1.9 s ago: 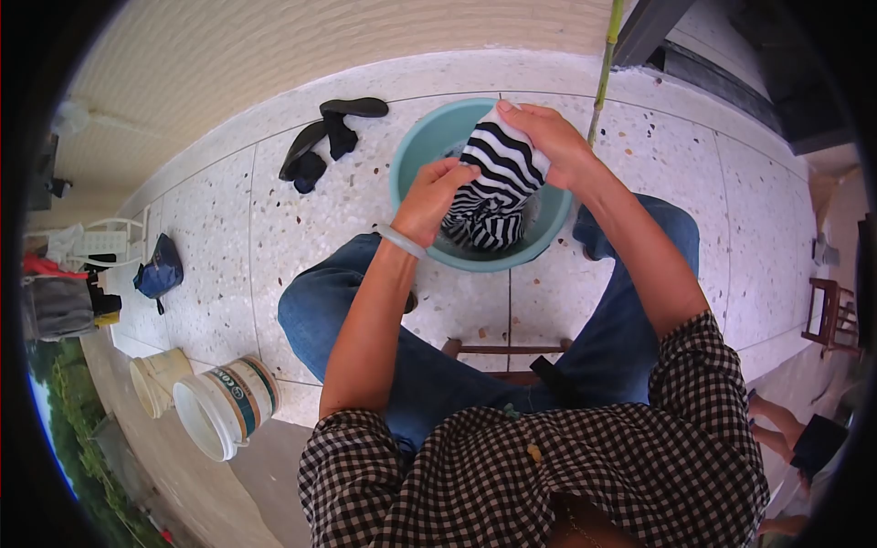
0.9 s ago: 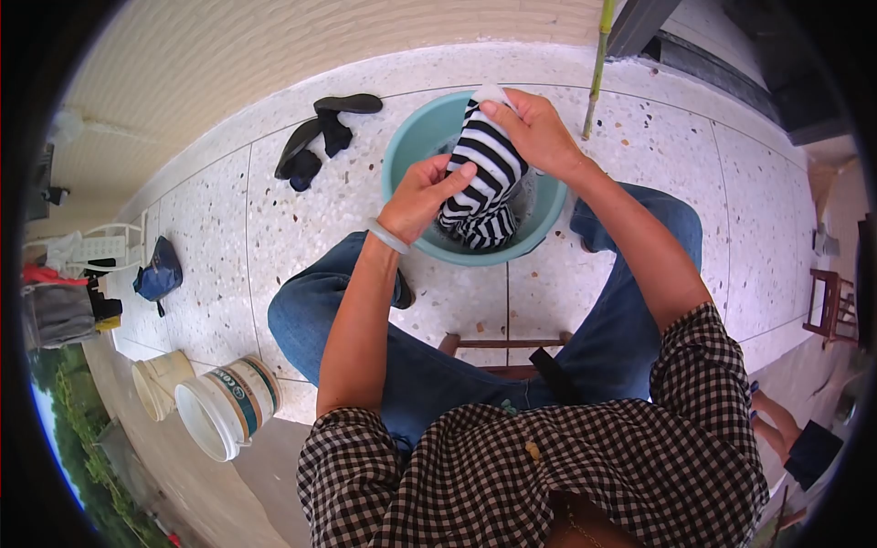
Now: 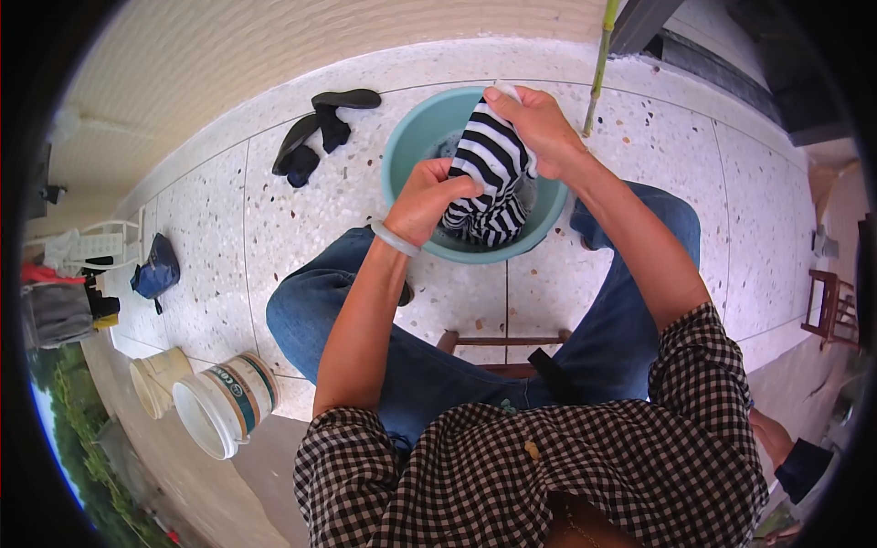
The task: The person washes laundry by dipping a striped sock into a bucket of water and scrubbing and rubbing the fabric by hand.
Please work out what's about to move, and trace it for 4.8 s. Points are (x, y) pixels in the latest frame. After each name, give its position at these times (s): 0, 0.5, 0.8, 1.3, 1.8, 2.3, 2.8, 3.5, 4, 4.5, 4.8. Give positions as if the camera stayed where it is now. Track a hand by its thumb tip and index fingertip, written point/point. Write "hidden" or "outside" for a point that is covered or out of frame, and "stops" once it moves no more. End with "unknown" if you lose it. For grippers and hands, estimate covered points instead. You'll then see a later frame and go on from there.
left hand: (474, 190)/(486, 179) (475, 183)/(486, 171) (476, 185)/(488, 173) (479, 185)/(490, 175) (475, 189)/(488, 177) (476, 191)/(486, 180) (476, 193)/(488, 181) (465, 190)/(480, 173) (466, 197)/(481, 174) (487, 173)/(494, 160) (480, 179)/(491, 168)

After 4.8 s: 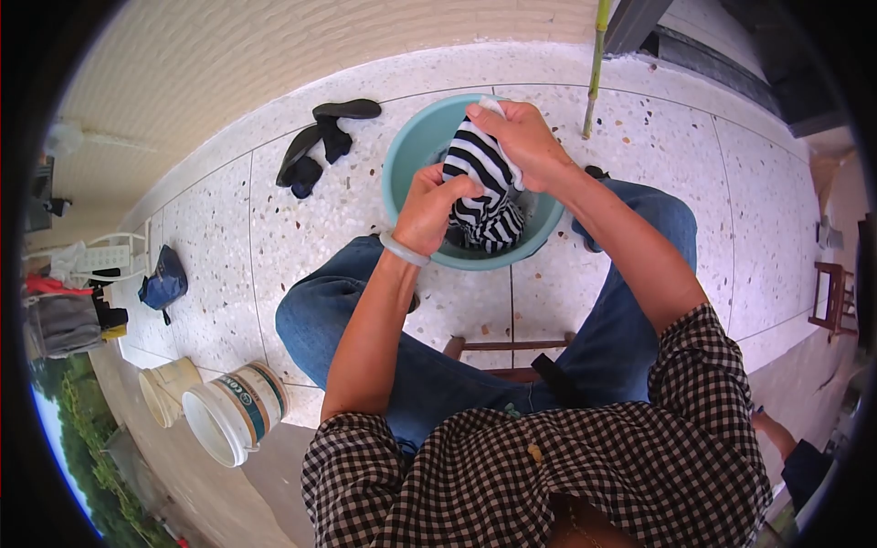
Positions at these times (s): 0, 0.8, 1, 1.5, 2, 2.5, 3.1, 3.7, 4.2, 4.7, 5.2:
left hand: (476, 189)/(486, 177) (475, 190)/(483, 177) (476, 188)/(484, 176) (476, 193)/(484, 178) (465, 178)/(473, 169) (462, 180)/(469, 170) (473, 192)/(481, 181) (468, 206)/(480, 182) (477, 184)/(482, 165) (465, 182)/(473, 172) (467, 186)/(474, 176)
right hand: (470, 109)/(464, 124) (474, 111)/(469, 128) (474, 107)/(468, 123) (476, 103)/(471, 120) (470, 112)/(464, 129) (470, 113)/(463, 129) (472, 111)/(465, 124) (478, 109)/(474, 124) (454, 122)/(450, 138) (452, 132)/(465, 142) (452, 133)/(483, 145)

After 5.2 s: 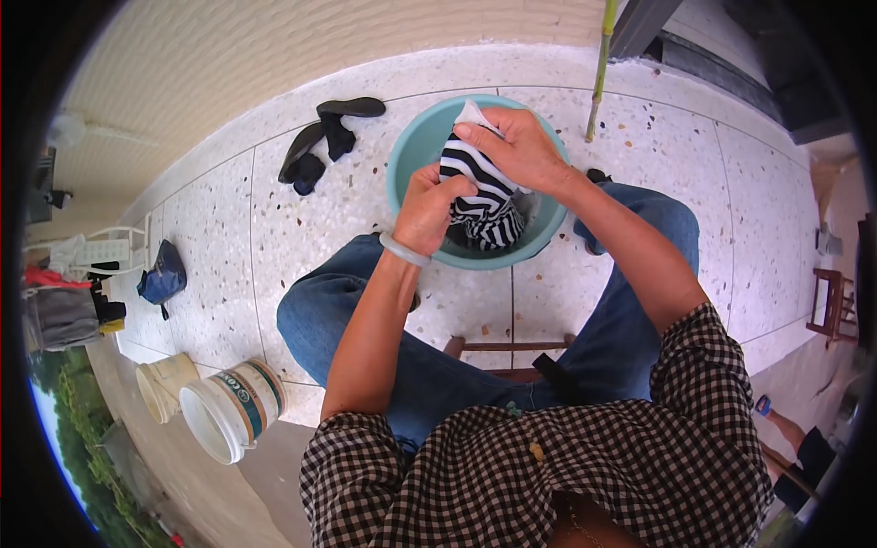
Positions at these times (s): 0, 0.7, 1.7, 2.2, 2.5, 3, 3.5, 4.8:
left hand: (474, 184)/(481, 174) (471, 183)/(481, 172) (482, 187)/(490, 176) (457, 167)/(466, 161) (466, 167)/(475, 159) (476, 167)/(477, 154) (477, 179)/(481, 171) (471, 143)/(488, 145)
right hand: (461, 131)/(490, 144) (458, 132)/(495, 146) (464, 128)/(470, 144) (481, 157)/(482, 161) (480, 135)/(472, 138) (482, 121)/(473, 137) (479, 113)/(472, 133) (457, 120)/(471, 125)

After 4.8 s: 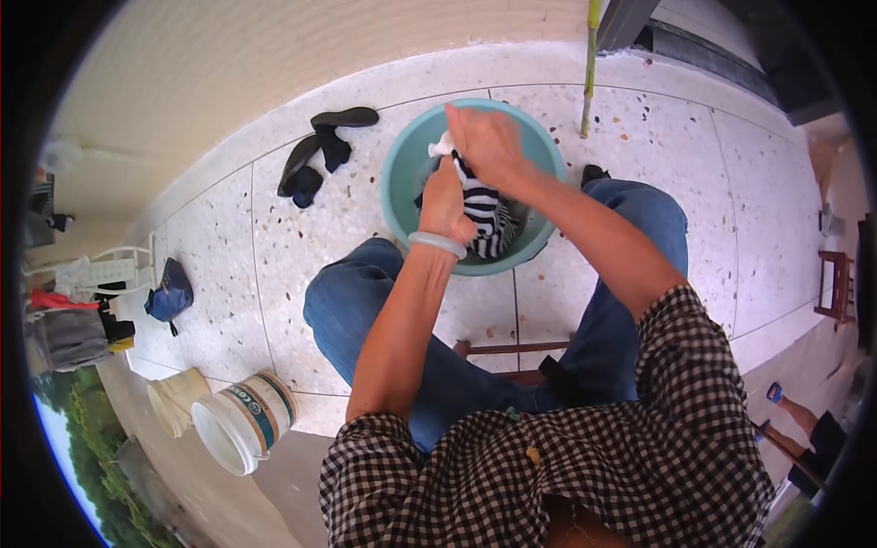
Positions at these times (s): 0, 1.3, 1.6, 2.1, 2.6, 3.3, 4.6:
black and white striped garment: (480, 205) (478, 216) (468, 175) (481, 186) (483, 208) (483, 223) (462, 198)
left hand: (458, 152)/(476, 151) (453, 174)/(454, 181) (419, 141)/(458, 141) (447, 143)/(468, 149) (451, 143)/(467, 150) (454, 160)/(464, 156) (401, 134)/(422, 139)
right hand: (442, 129)/(458, 133) (459, 156)/(460, 158) (451, 115)/(451, 120) (476, 128)/(473, 133) (480, 155)/(478, 161) (436, 139)/(444, 146) (451, 143)/(450, 151)

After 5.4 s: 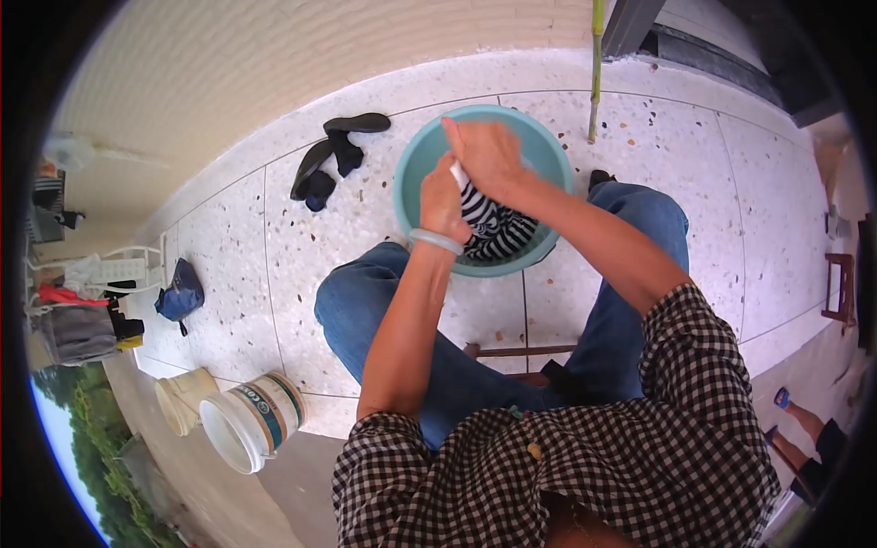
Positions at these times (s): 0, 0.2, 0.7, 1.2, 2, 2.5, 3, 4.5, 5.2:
black and white striped garment: (488, 219) (486, 233) (471, 191) (475, 194) (472, 201) (471, 203) (472, 204) (471, 204) (453, 207)
left hand: (452, 151)/(463, 146) (439, 150)/(455, 153) (401, 143)/(425, 148) (426, 136)/(476, 136) (456, 156)/(460, 151) (459, 163)/(462, 151) (460, 163)/(461, 152) (457, 170)/(459, 156) (428, 171)/(430, 162)
right hand: (445, 138)/(452, 132) (427, 159)/(450, 170) (462, 98)/(456, 118) (449, 101)/(459, 129) (459, 134)/(456, 142) (456, 137)/(452, 143) (453, 145)/(456, 151) (450, 135)/(454, 149) (486, 151)/(491, 163)

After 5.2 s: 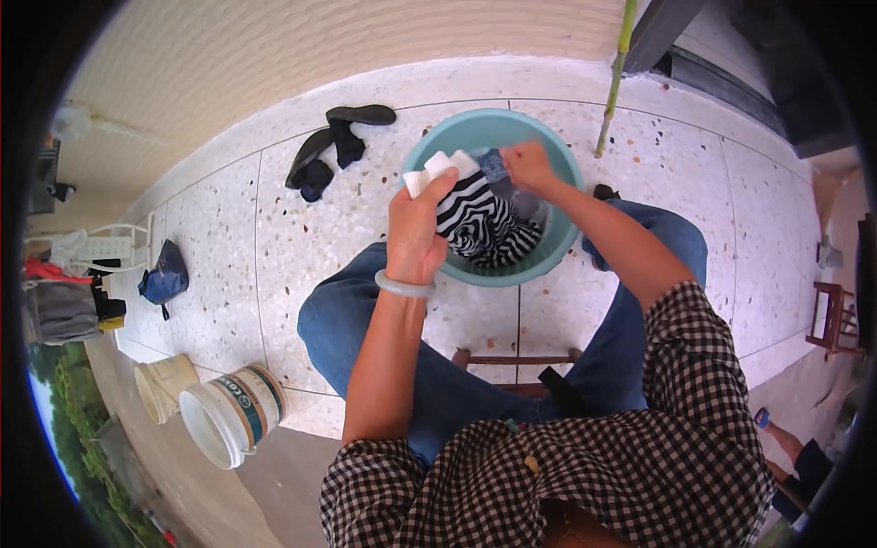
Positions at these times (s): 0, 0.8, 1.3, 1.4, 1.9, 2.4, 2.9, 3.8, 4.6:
black and white striped garment: (474, 215) (458, 212) (477, 224) (486, 225) (489, 222) stops
left hand: (453, 174)/(454, 165) (428, 163)/(451, 169) (453, 158)/(461, 166) (474, 173)/(476, 174) (488, 171)/(488, 162) (491, 191)/(492, 173) (494, 194)/(494, 174) (494, 197)/(494, 174) (486, 194)/(488, 177)
right hand: (501, 157)/(504, 169) (470, 154)/(470, 171) (503, 167)/(501, 170) (506, 162)/(505, 168) (496, 162)/(492, 162) (498, 159)/(496, 160) (492, 166)/(493, 166) stops

